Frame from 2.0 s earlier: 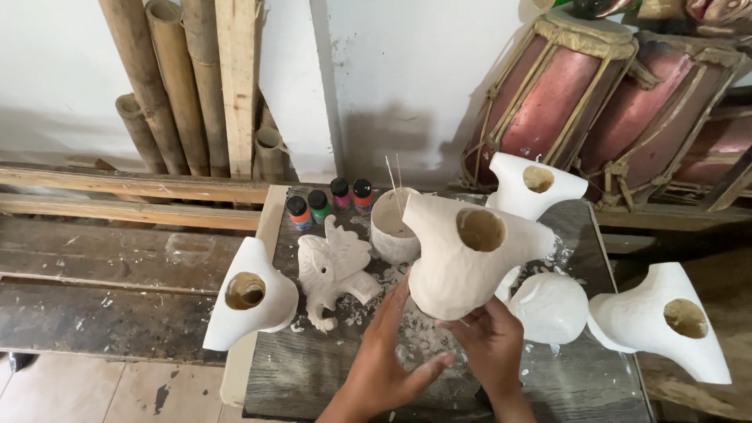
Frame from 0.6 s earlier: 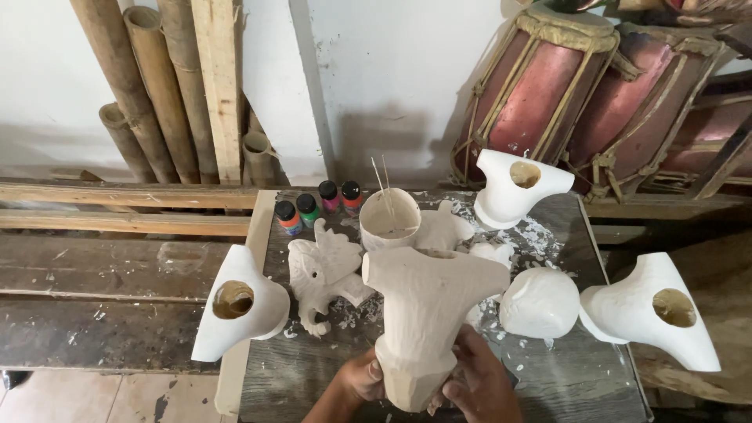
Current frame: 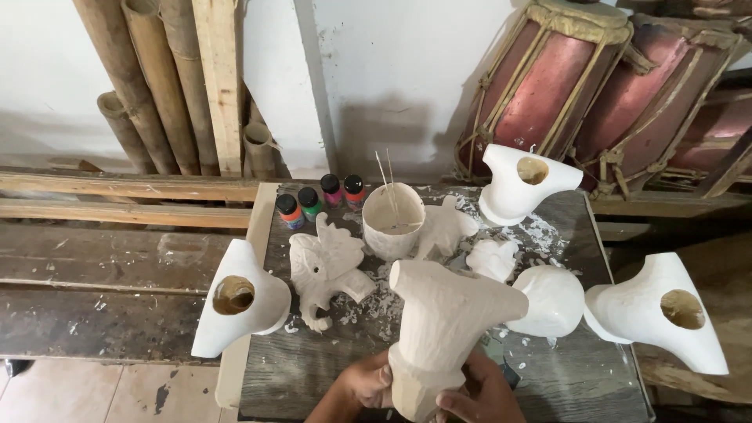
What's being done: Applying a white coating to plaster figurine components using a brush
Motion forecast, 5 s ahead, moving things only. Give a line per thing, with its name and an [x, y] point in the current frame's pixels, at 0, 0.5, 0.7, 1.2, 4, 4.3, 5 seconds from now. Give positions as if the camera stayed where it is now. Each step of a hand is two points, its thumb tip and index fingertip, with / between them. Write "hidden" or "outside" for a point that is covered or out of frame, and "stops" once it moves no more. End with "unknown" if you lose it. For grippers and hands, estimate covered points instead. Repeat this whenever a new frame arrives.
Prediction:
off-white figurine torso: [442, 327] [421, 323] [421, 319] [436, 320] hidden [405, 318] [395, 253]
thin paintbrush with blue band: [407, 226] [407, 226] [407, 226] [407, 226] [390, 217] [428, 186] [506, 249]
left hand: [380, 375]/[450, 368] [414, 397]/[403, 381] [423, 386]/[408, 344] [412, 346]/[399, 325] unknown
right hand: [438, 394]/[431, 356] [420, 372]/[423, 343] [418, 373]/[421, 338] [430, 353]/[441, 307] [384, 220]/[391, 226] [448, 173]/[437, 173] [561, 248]/[546, 246]

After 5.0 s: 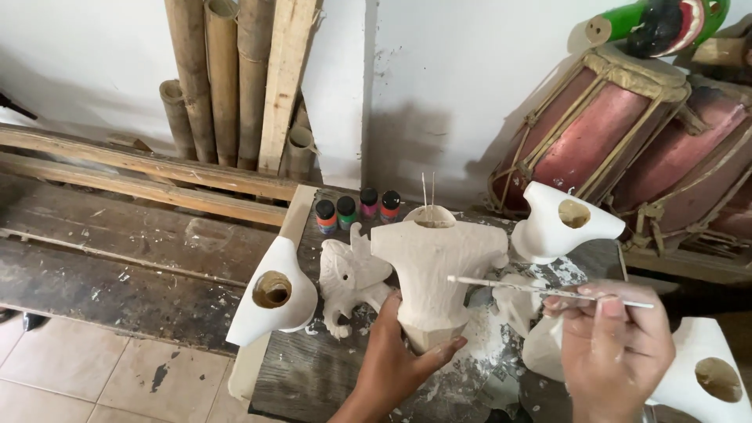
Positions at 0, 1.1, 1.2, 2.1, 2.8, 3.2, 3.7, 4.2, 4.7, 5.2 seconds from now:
thin paintbrush with blue band: [549, 291] [541, 312] [544, 307] [541, 320] [545, 304] [541, 307] [539, 301] [534, 310] [528, 313] [535, 296]
left hand: [460, 343]/[423, 297] [468, 354]/[430, 302] [470, 359]/[434, 305] [466, 350]/[425, 305] [465, 348]/[424, 304] stops
right hand: [611, 300]/[593, 296] [602, 317]/[587, 316] [604, 313]/[587, 313] [600, 323]/[582, 318] [598, 310]/[583, 306] [598, 311]/[584, 310] [596, 316]/[576, 309] [583, 317]/[571, 313] [580, 307]/[561, 313] [587, 309]/[573, 304]

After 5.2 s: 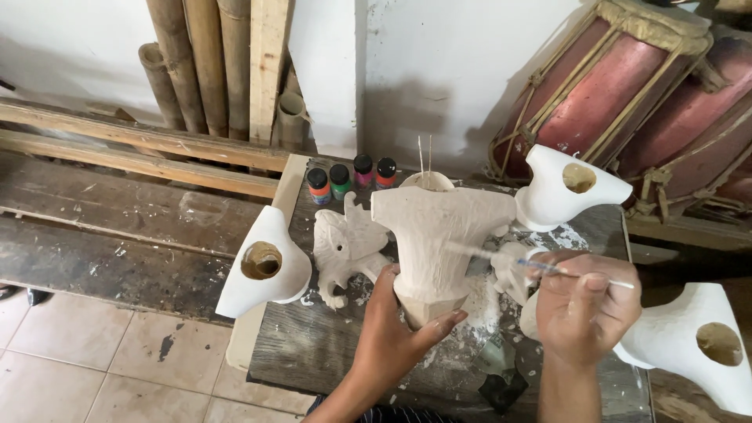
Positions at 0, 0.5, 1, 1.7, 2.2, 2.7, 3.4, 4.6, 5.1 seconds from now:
off-white figurine torso: [436, 247] [433, 246] [435, 250] [378, 236] [375, 239] [398, 250] [411, 259] [420, 263] [423, 264]
thin paintbrush with blue band: [537, 266] [552, 255] [567, 261] [445, 202] [508, 217] [591, 238] [564, 248] [573, 256] [580, 249]
left hand: [459, 317]/[416, 282] [458, 316]/[415, 277] [459, 324]/[418, 273] [417, 298]/[374, 261] [412, 301]/[370, 260] [428, 310]/[391, 270] [442, 328]/[401, 276] [446, 332]/[411, 283] [447, 333]/[412, 281]
right hand: [592, 279]/[576, 273] [615, 273]/[600, 267] [631, 277]/[587, 278] [452, 197]/[449, 197] [435, 207]/[440, 210] [662, 258]/[635, 257] [634, 262]/[613, 265] [648, 268]/[622, 267] [650, 264]/[625, 262]

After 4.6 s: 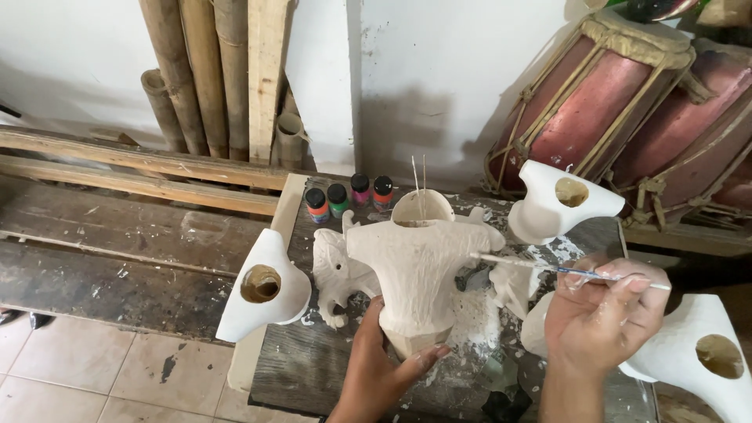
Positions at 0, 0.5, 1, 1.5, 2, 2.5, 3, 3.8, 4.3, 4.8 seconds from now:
off-white figurine torso: [418, 280] [421, 281] [425, 279] [421, 278] [422, 279] [418, 278] [410, 274] [379, 258] [382, 259] [397, 263]
thin paintbrush with blue band: [569, 270] [575, 263] [566, 276] [552, 270] [551, 270] [554, 277] [529, 295] [489, 238] [467, 207] [510, 246]
left hand: [445, 349]/[410, 299] [447, 350]/[411, 298] [450, 349]/[414, 304] [448, 350]/[411, 301] [447, 349]/[410, 299] [442, 352]/[412, 301] [433, 347]/[410, 301] [411, 327]/[382, 287] [412, 323]/[388, 291] [418, 328]/[406, 298]
right hand: [642, 281]/[617, 280] [643, 277]/[620, 275] [640, 285]/[616, 281] [613, 287]/[598, 280] [608, 288]/[593, 280] [616, 293]/[602, 287] [587, 296]/[571, 292] [442, 224]/[452, 228] [490, 208]/[479, 201] [569, 260]/[551, 252]

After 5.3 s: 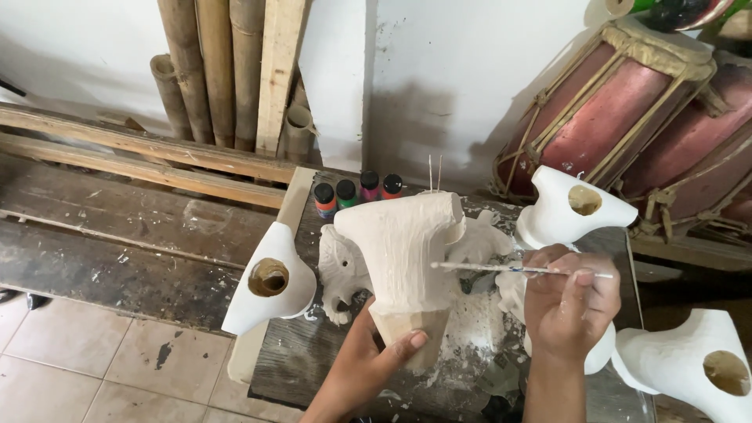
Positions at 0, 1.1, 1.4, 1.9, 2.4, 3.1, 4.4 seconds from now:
thin paintbrush with blue band: [522, 269] [524, 272] [529, 280] [541, 262] [542, 265] [534, 300] [520, 314]
left hand: [420, 334]/[410, 303] [431, 342]/[414, 300] [434, 341]/[412, 296] [439, 343]/[404, 285] [445, 341]/[404, 279] [448, 340]/[404, 285] [447, 337]/[402, 285]
right hand: [585, 276]/[569, 272] [585, 283]/[569, 279] [587, 287]/[582, 285] [603, 289]/[585, 278] [610, 287]/[594, 283] [602, 294]/[572, 296] [585, 316]/[549, 313]

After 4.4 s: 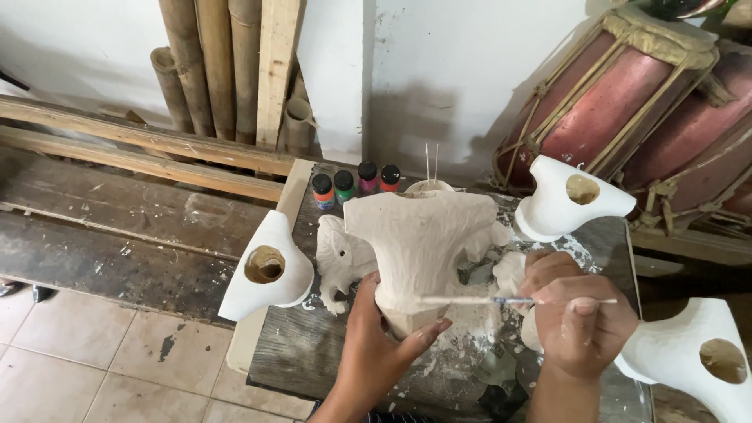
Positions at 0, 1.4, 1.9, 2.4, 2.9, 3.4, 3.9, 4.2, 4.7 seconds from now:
off-white figurine torso: [416, 256] [409, 261] [431, 270] stops
thin paintbrush with blue band: [515, 301] [529, 198] [537, 255] [540, 260] [523, 286] [501, 306] [538, 271] [528, 276] [526, 295]
left hand: [443, 325]/[399, 274] [434, 326]/[389, 289] [451, 338]/[407, 294] [452, 341]/[407, 295] [451, 340]/[408, 296] [447, 336]/[405, 296] [444, 339]/[402, 294] [448, 344]/[409, 297] [448, 346]/[408, 295]
right hand: [580, 301]/[544, 300] [580, 202]/[554, 199] [613, 274]/[587, 269] [612, 280]/[587, 275] [585, 288]/[564, 288] [560, 303]/[535, 303] [597, 283]/[584, 283] [596, 291]/[575, 295] [595, 296]/[577, 299]

